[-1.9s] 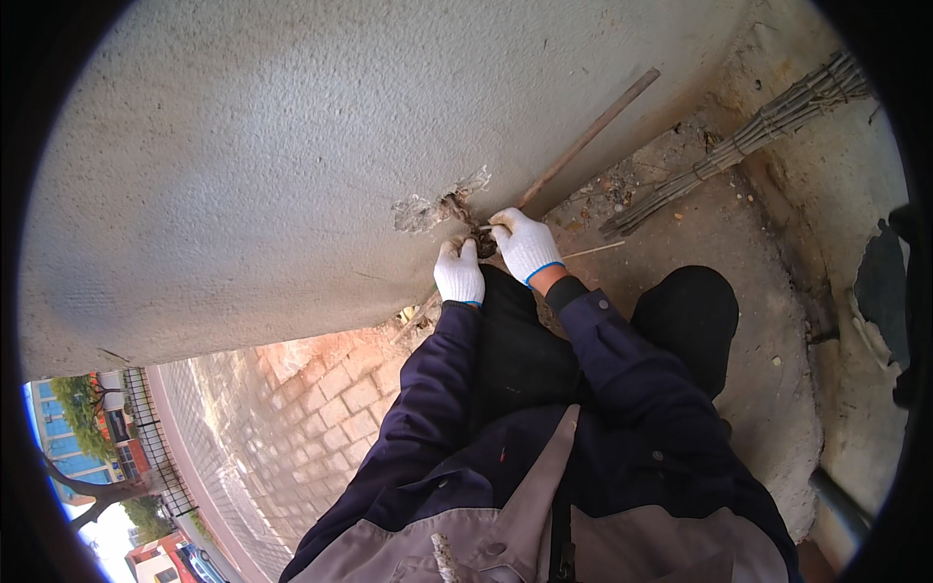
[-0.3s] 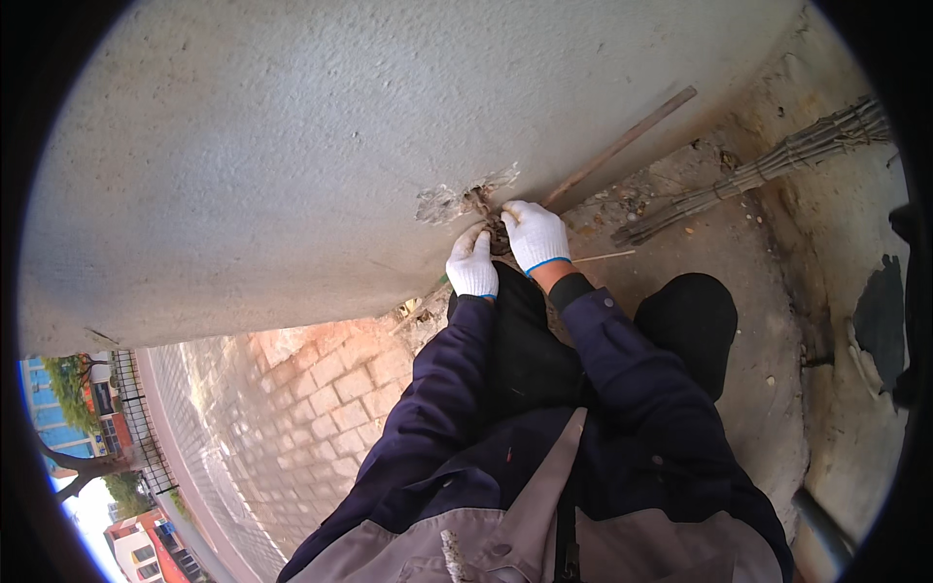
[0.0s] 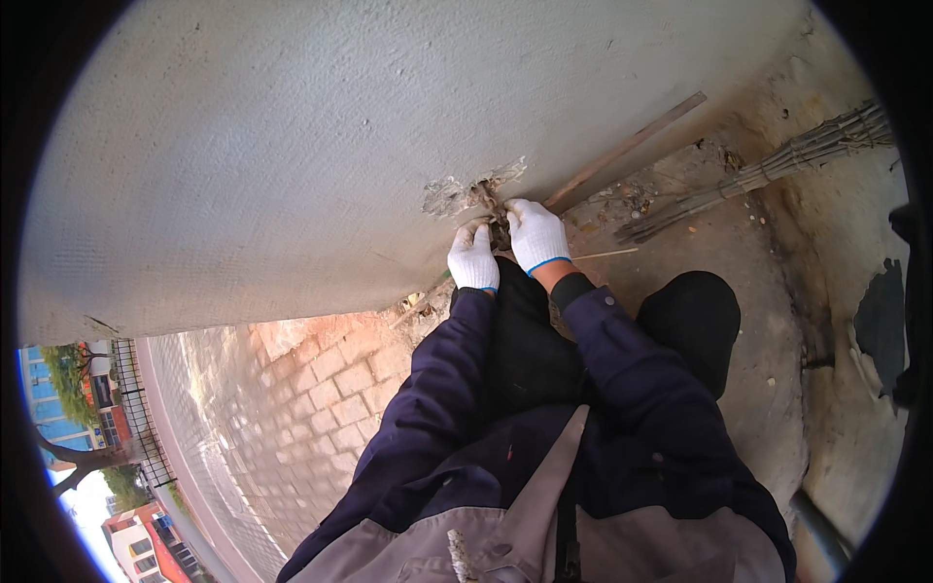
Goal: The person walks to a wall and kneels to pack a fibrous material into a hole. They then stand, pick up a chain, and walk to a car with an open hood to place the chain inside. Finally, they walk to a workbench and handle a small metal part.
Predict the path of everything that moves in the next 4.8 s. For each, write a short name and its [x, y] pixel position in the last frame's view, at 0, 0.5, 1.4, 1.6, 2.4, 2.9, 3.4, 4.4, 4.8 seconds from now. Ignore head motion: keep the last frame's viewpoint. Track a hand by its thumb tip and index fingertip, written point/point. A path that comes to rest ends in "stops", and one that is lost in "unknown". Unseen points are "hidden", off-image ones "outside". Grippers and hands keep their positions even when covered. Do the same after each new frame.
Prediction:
left hand: [482, 227]/[486, 223] [513, 244]/[497, 247] [484, 226]/[486, 226] [485, 226]/[487, 223] [483, 222]/[484, 227] [483, 222]/[483, 220] [478, 218]/[479, 227] [473, 230]/[477, 236] [473, 230]/[475, 236]
right hand: [510, 211]/[510, 204] [511, 213]/[511, 203] [508, 215]/[511, 217] [508, 214]/[510, 215] [506, 211]/[508, 206] [507, 211]/[507, 203] [513, 213]/[515, 213] [491, 225]/[506, 218] [495, 226]/[503, 220]

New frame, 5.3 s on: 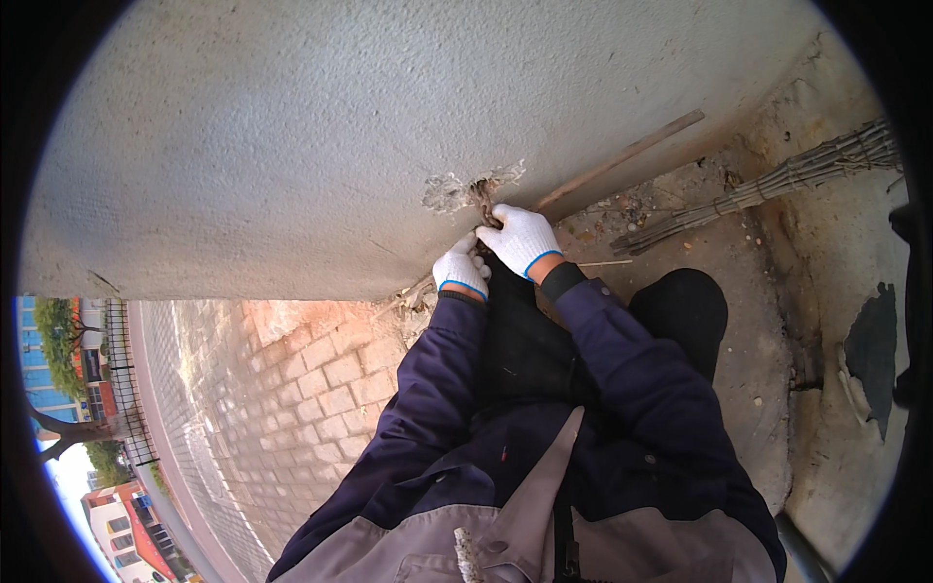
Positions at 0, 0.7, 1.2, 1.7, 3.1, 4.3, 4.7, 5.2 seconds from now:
left hand: [470, 233]/[471, 237] [458, 211]/[458, 214] [490, 246]/[472, 232] [498, 231]/[486, 222] [489, 225]/[482, 235] [473, 229]/[482, 223] stops
right hand: [484, 229]/[498, 223] [483, 227]/[496, 215] [488, 228]/[498, 216] [497, 220]/[501, 215] [510, 240]/[508, 246] [504, 224]/[503, 221] [489, 222]/[502, 223] [489, 219]/[501, 227]

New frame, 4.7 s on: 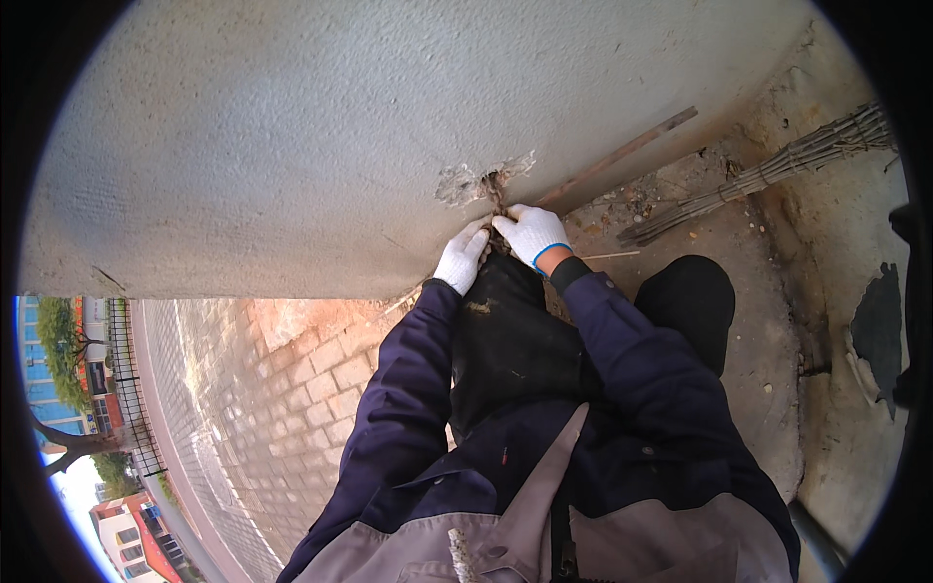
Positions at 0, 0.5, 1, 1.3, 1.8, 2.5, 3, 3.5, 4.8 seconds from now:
left hand: [484, 231]/[491, 219] [483, 231]/[488, 220] [488, 231]/[477, 236] [497, 228]/[483, 228] [477, 261]/[476, 235] [476, 237]/[477, 225] [477, 230]/[479, 223] [483, 232]/[481, 225] [484, 233]/[477, 227]

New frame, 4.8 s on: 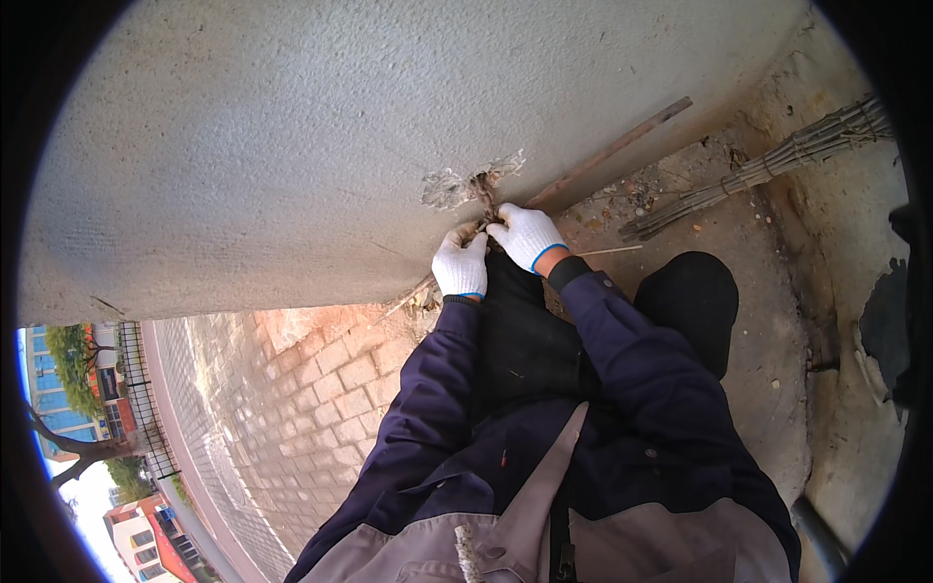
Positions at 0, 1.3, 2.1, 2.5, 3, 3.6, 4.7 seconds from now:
left hand: [480, 232]/[474, 227] [480, 231]/[475, 226] [460, 234]/[456, 225] [438, 273]/[441, 269] [463, 350]/[468, 351] [487, 337]/[485, 331] [508, 325]/[502, 308]

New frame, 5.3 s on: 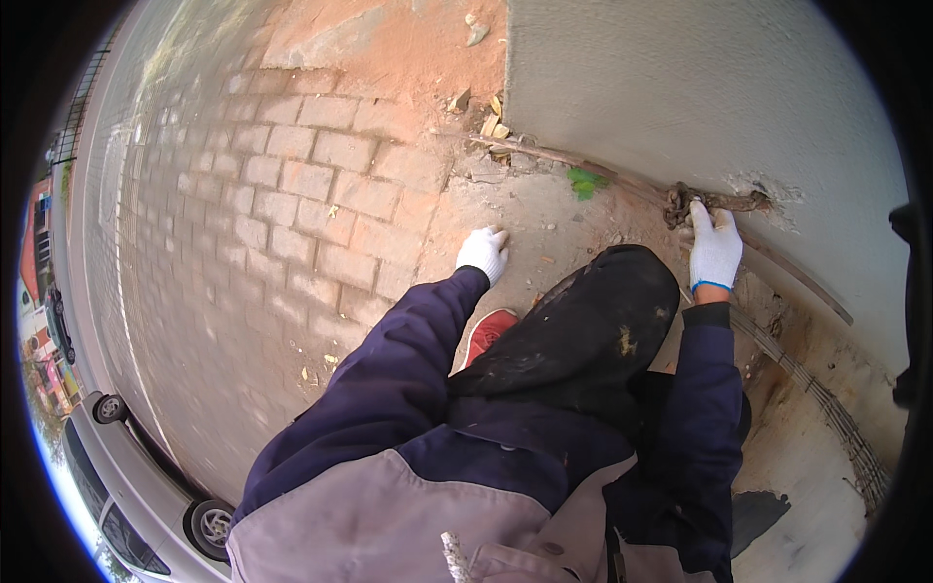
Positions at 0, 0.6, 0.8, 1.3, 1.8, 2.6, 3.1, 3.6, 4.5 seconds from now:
brown twisted fibrous rope: [697, 201] [695, 193] [700, 192] [698, 194] [695, 192] [691, 187] [687, 183] [676, 175] [677, 175]
small clump of brown fibre: hidden [542, 306] [542, 306] hidden hidden [672, 182] [667, 179] [664, 174] [679, 186]
left hand: [503, 251]/[505, 236] [499, 261]/[508, 243] [502, 257]/[512, 239] [569, 255]/[580, 248] [567, 254]/[563, 246] [663, 180]/[657, 174] [654, 177]/[648, 166] [658, 172]/[648, 164] [663, 179]/[664, 169]
right hand: [695, 201]/[695, 215] [683, 200]/[689, 206] [683, 193]/[687, 205] [682, 196]/[687, 209] [677, 196]/[682, 213] [674, 192]/[678, 201] [674, 188]/[679, 199] [668, 185]/[674, 195] [667, 184]/[672, 193]

